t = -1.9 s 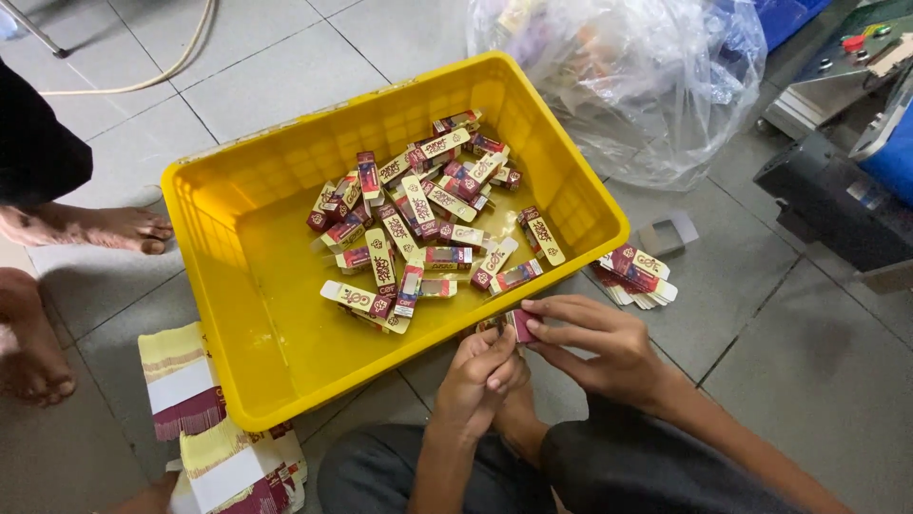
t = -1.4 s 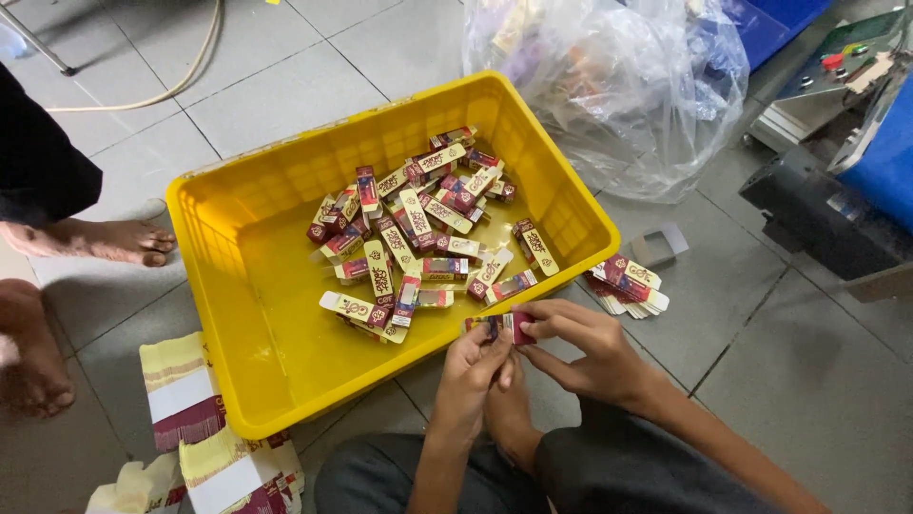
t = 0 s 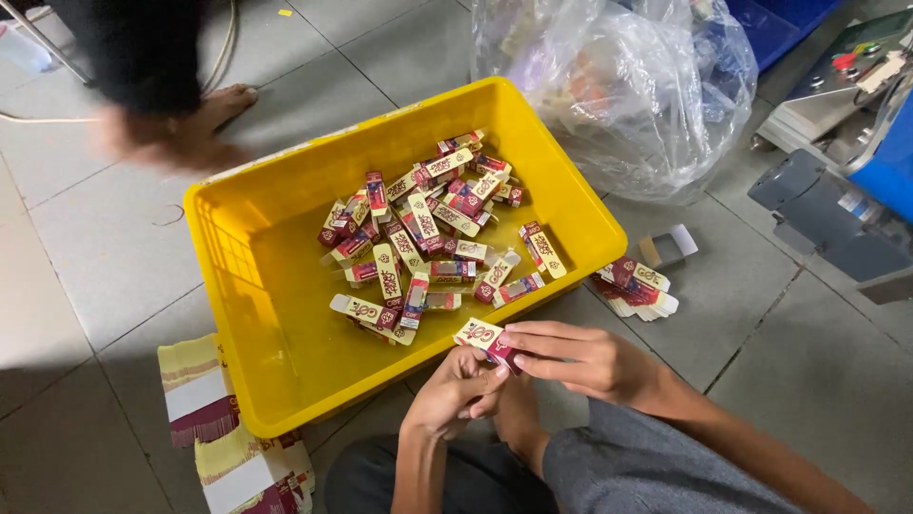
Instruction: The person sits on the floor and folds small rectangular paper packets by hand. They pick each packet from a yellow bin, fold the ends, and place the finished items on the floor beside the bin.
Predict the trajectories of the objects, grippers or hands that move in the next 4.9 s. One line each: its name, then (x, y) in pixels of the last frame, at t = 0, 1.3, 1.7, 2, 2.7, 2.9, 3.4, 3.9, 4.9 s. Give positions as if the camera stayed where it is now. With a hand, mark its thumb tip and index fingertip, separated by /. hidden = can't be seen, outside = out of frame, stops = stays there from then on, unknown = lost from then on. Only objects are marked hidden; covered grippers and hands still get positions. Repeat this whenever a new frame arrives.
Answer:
maroon and cream paper packet: (489, 343) (471, 228) stops
maroon and cream paper packet: (636, 280) (636, 280) (636, 280) (636, 280) (636, 280) (636, 280) (629, 274) (630, 271) (523, 346)
left hand: (506, 370)/(511, 374) (539, 466)/(524, 419) (540, 477)/(529, 438) (530, 481)/(541, 435) (527, 458)/(543, 420) (510, 404)/(517, 359) (513, 374)/(520, 352) (514, 369)/(513, 348) (529, 385)/(522, 316)
right hand: (546, 377)/(519, 363) (520, 386)/(497, 389) (523, 398)/(523, 411) (523, 399)/(548, 418) (522, 394)/(549, 414) (548, 347)/(565, 370) (632, 302)/(639, 255) (629, 298)/(649, 281) (522, 394)/(516, 347)

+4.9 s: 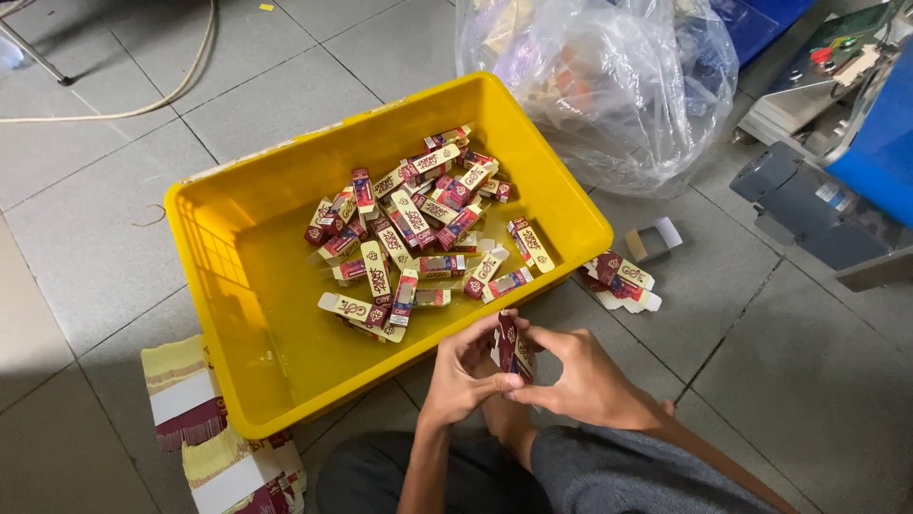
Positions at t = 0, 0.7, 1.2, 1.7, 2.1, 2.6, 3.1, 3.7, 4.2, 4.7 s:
maroon and cream paper packet: (514, 347) (499, 343) (501, 308) (516, 307) (499, 314) (510, 330) (492, 352) (504, 351) (508, 339) (502, 332)
left hand: (521, 384)/(513, 315) (511, 343)/(495, 346) (513, 334)/(497, 301) (523, 330)/(488, 326) (501, 334)/(512, 339) (499, 344)/(501, 323) (497, 360)/(491, 380) (502, 363)/(514, 387) (515, 365)/(506, 398) (508, 360)/(514, 365)
right hand: (514, 394)/(508, 347) (509, 361)/(518, 364) (508, 338)/(508, 308) (532, 330)/(533, 288) (518, 357)/(520, 300) (531, 359)/(522, 323) (530, 376)/(516, 342) (530, 388)/(519, 349) (532, 367)/(515, 341) (526, 366)/(515, 341)

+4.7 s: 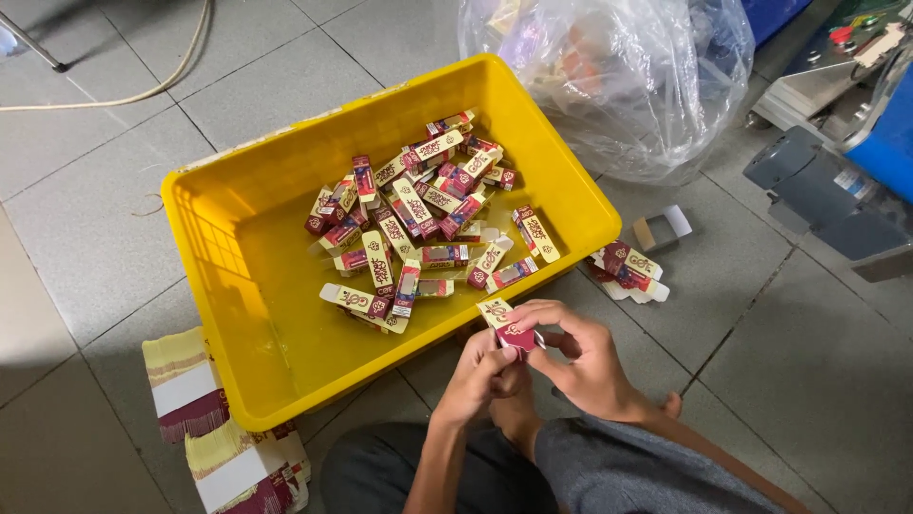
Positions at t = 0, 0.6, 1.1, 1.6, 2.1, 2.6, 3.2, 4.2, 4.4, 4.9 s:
maroon and cream paper packet: (508, 326) (502, 326) (499, 330) (503, 320) (500, 328) (494, 335) (492, 338) (504, 340) (505, 341) (512, 346)
left hand: (513, 352)/(518, 357) (514, 356)/(515, 353) (509, 353)/(512, 364) (512, 346)/(519, 339) (513, 348)/(514, 354) (510, 352)/(519, 356) (509, 342)/(508, 369) (511, 345)/(508, 370) (509, 346)/(512, 365) (511, 345)/(497, 379)
right hand: (531, 358)/(520, 333) (533, 361)/(512, 338) (531, 351)/(522, 336) (525, 350)/(518, 338) (533, 353)/(525, 350) (532, 361)/(523, 343) (531, 346)/(514, 320) (541, 341)/(518, 320) (541, 340)/(521, 322) (541, 355)/(525, 343)

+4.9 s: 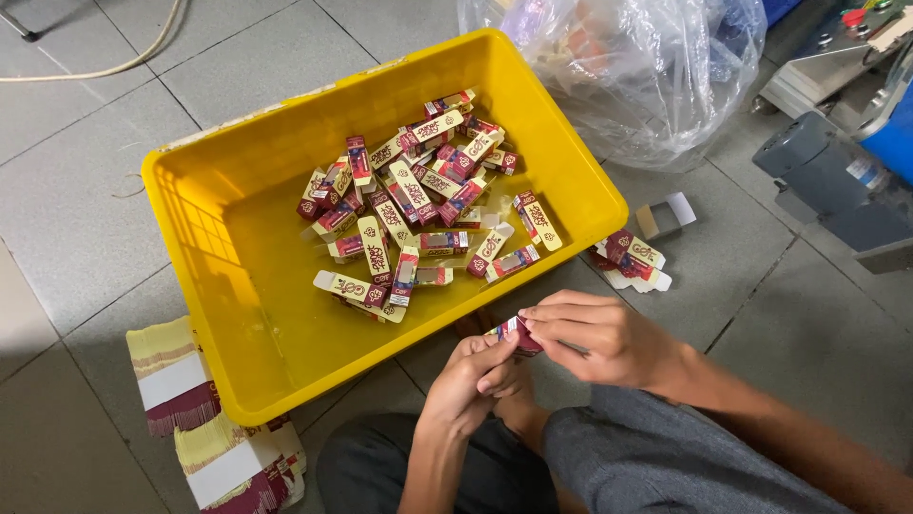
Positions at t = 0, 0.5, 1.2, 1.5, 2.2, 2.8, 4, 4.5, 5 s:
maroon and cream paper packet: (514, 334) (516, 332) (517, 336) (515, 338) (511, 338) (506, 335) (429, 149) stops
maroon and cream paper packet: (635, 251) (635, 251) (635, 251) (635, 251) (635, 251) (635, 251) (631, 252) (640, 245) (574, 299)
left hand: (511, 333)/(498, 368) (524, 334)/(538, 351) (517, 342)/(532, 352) (517, 347)/(528, 361) (521, 357)/(528, 368) (516, 354)/(524, 359) (423, 299)/(442, 294) (423, 301)/(440, 296) (501, 328)/(509, 319)
right hand: (544, 344)/(528, 332) (552, 353)/(538, 332) (547, 363)/(538, 335) (547, 367)/(533, 341) (555, 365)/(537, 342) (547, 361)/(526, 344) (625, 275)/(645, 240) (621, 268)/(650, 250) (571, 316)/(583, 325)

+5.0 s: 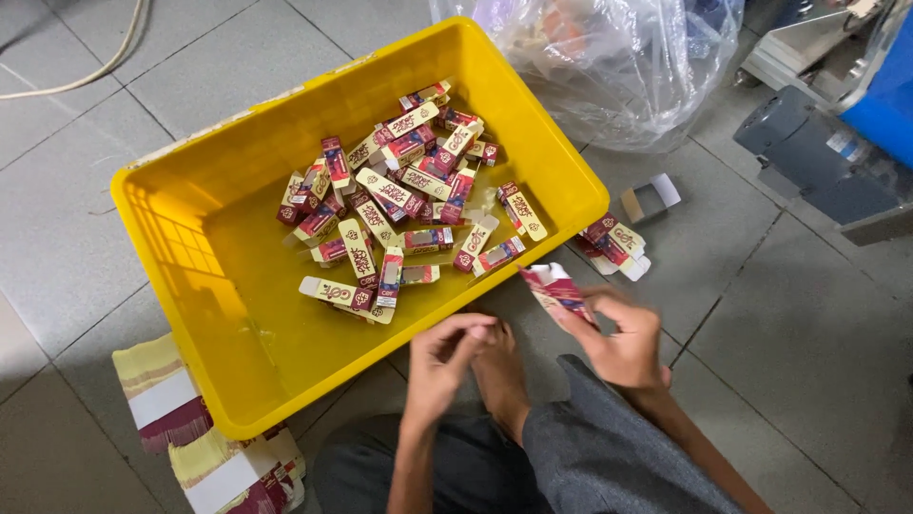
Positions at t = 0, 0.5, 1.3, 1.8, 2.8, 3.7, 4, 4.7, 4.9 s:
maroon and cream paper packet: (559, 296) (519, 303) (512, 322) (520, 311) (520, 331) (509, 339) (512, 342) stops
left hand: (488, 329)/(496, 319) (532, 348)/(513, 307) (491, 321)/(501, 314) (505, 335)/(517, 326) (516, 353)/(515, 362) (506, 356)/(491, 363) (513, 364)/(495, 371) (527, 351)/(507, 376) (526, 345)/(512, 373)
right hand: (558, 312)/(571, 321) (530, 322)/(540, 320) (512, 351)/(511, 307) (523, 341)/(532, 305) (529, 364)/(519, 322) (528, 367)/(508, 330) (523, 362)/(512, 338) (535, 360)/(524, 348) (538, 348)/(522, 331)

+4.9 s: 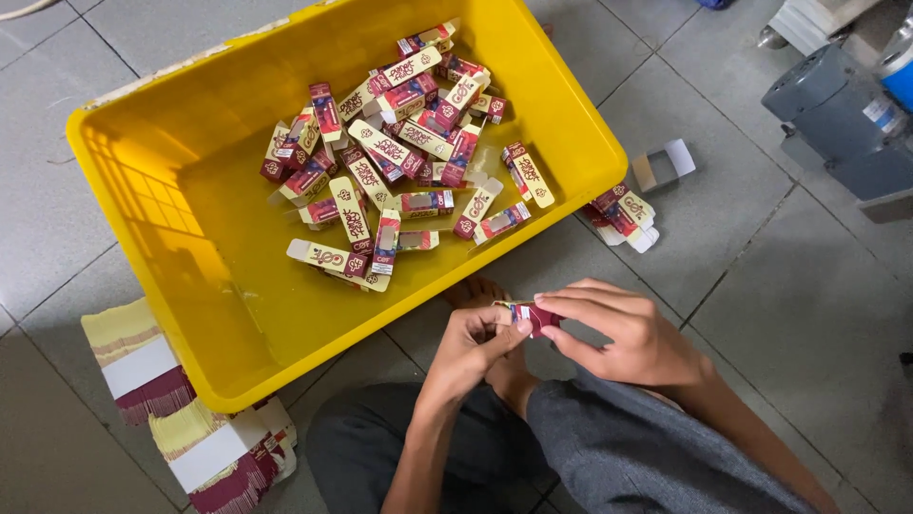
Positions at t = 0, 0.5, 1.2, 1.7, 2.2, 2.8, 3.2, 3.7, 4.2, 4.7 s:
maroon and cream paper packet: (526, 316) (517, 314) (513, 318) (511, 319) (511, 311) (515, 310) (511, 313) (510, 319) (516, 299) (505, 124)
left hand: (535, 320)/(519, 349) (527, 321)/(532, 337) (532, 316)/(528, 347) (528, 313)/(519, 347) (518, 306)/(514, 344) (525, 310)/(534, 318) (516, 311)/(519, 337) (510, 324)/(508, 345) (492, 317)/(517, 314) (398, 284)/(423, 283)
right hand: (551, 325)/(535, 306) (550, 324)/(541, 322) (550, 316)/(548, 322) (543, 320)/(547, 326) (531, 330)/(529, 316) (539, 324)/(535, 320) (536, 329)/(533, 325) (531, 336)/(529, 336) (538, 312)/(523, 285) (577, 239)/(576, 218)

